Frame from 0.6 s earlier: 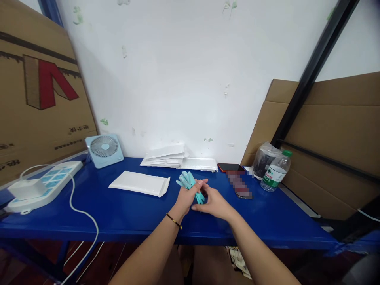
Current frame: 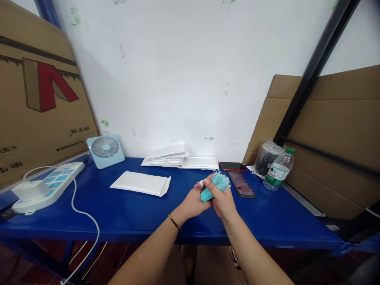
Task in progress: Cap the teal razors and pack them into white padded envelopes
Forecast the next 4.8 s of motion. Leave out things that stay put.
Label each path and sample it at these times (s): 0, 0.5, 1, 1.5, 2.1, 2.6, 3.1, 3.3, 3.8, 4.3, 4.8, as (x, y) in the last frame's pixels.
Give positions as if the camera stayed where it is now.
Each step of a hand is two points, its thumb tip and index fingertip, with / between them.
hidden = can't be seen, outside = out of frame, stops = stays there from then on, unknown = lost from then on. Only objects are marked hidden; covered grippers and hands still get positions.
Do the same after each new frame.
bunch of teal razors: (215, 187) (225, 189) (217, 181) (206, 147) hidden hidden hidden hidden hidden hidden hidden
white padded envelope: (141, 184) (142, 183) (178, 185) (193, 173) (192, 166) (198, 170) (203, 173) (201, 163) (164, 138) (165, 144) (167, 145)
white padded envelope: (199, 162) (199, 162) (199, 162) (199, 162) (199, 162) (199, 162) (199, 162) (199, 162) (199, 162) (199, 162) (192, 154)
left hand: (211, 203)/(214, 203) (145, 200)/(160, 175) (170, 193)/(178, 184) (197, 180)/(196, 162) (196, 176)/(193, 160) (198, 172)/(200, 168) (196, 180)/(207, 172) (187, 179)/(190, 173) (147, 141)/(145, 140) (164, 148)/(166, 146) (163, 148)/(163, 145)
right hand: (206, 182)/(207, 182) (227, 171)/(228, 178) (223, 165)/(223, 173) (197, 144)/(198, 148) (197, 153)/(194, 140) (208, 165)/(201, 153) (218, 178)/(209, 174) (217, 164)/(213, 165) (183, 141)/(187, 139) (172, 152)/(170, 147) (211, 167)/(205, 159)

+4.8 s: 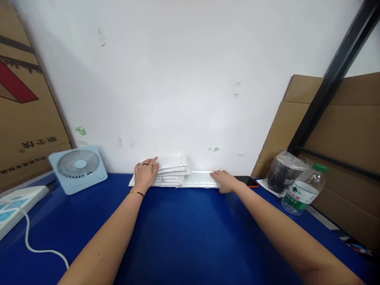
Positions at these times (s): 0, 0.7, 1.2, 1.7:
white padded envelope: (200, 179) (248, 192) hidden hidden
left hand: (158, 164)/(158, 158) (215, 196)/(231, 204) (182, 180)/(187, 174) (192, 182)/(186, 170)
right hand: (219, 186)/(210, 175) (249, 159)/(240, 154) (262, 213)/(251, 196) (221, 204)/(216, 205)

